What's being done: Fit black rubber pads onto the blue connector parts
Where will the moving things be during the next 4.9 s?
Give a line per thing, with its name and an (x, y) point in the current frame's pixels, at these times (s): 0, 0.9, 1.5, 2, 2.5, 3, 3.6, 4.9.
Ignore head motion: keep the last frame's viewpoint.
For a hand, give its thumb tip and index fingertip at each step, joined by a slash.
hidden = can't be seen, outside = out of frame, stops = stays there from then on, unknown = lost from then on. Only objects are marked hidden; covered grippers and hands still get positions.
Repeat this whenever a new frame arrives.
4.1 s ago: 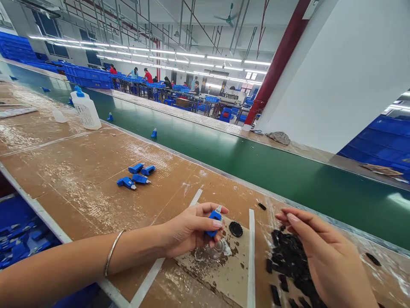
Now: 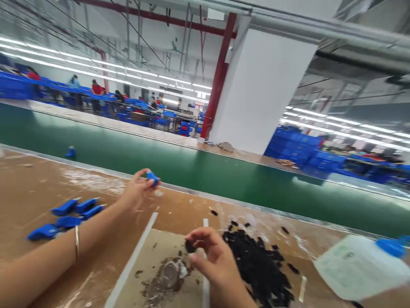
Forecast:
blue connector part: hidden (136, 278) (142, 265) (133, 209) (118, 208) (99, 207) stops
black rubber pad: (190, 246) (180, 262) hidden hidden hidden hidden hidden hidden
right hand: (190, 260)/(192, 239) (186, 274)/(181, 269) (174, 286)/(164, 266) (218, 221)/(215, 218) (214, 216)/(214, 218) (219, 223)/(219, 230) (223, 225)/(220, 232) unknown

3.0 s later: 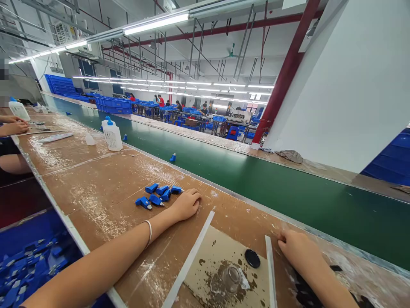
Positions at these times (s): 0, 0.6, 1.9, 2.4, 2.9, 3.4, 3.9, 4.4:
blue connector part: (173, 157) (173, 157) (173, 157) (198, 162) (225, 197) (249, 252) (247, 251) (247, 245)
left hand: (196, 201)/(202, 201) (196, 201)/(202, 201) (200, 177)/(197, 173) (202, 168)/(200, 164) (223, 197)/(220, 183) (249, 267)/(251, 247) (249, 266)/(255, 246) (249, 261)/(255, 244)

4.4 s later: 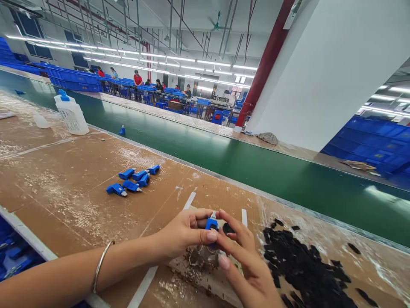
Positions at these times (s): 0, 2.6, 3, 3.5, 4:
blue connector part: (212, 226) hidden (149, 181) stops
black rubber pad: hidden (253, 240) (225, 247) (216, 247) (216, 246)
left hand: (221, 238)/(228, 221) (159, 185)/(167, 177) (179, 196)/(189, 192) stops
right hand: (223, 256)/(213, 233) (254, 239)/(250, 229) (232, 252)/(225, 234) (223, 253)/(215, 238) (220, 251)/(217, 233)

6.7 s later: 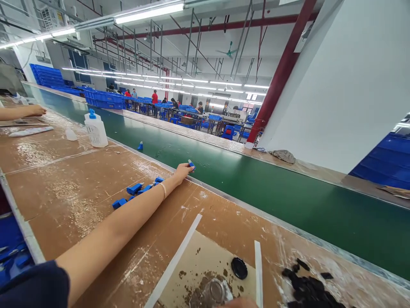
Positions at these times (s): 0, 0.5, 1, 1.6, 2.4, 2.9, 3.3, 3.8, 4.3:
blue connector part: (191, 165) outside outside outside outside outside outside outside outside
left hand: (198, 164)/(197, 165) (200, 296)/(205, 296) outside outside outside outside outside outside outside

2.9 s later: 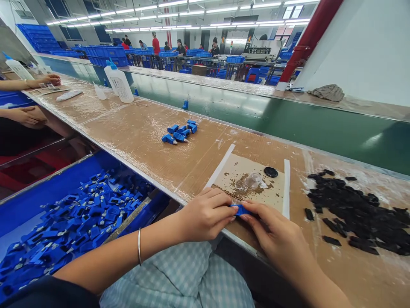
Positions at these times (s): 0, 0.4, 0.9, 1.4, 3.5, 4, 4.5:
blue connector part: (186, 105) (186, 105) (186, 105) (186, 105) (186, 105) (186, 105) (254, 66)
left hand: (235, 218)/(239, 214) (232, 215)/(241, 209) (241, 222)/(246, 202) (251, 212)/(247, 201) (133, 142)/(138, 154) (224, 110)/(220, 107) (233, 108)/(232, 109)
right hand: (247, 214)/(241, 206) (247, 211)/(241, 204) (248, 201)/(242, 203) (255, 203)/(245, 206) unknown

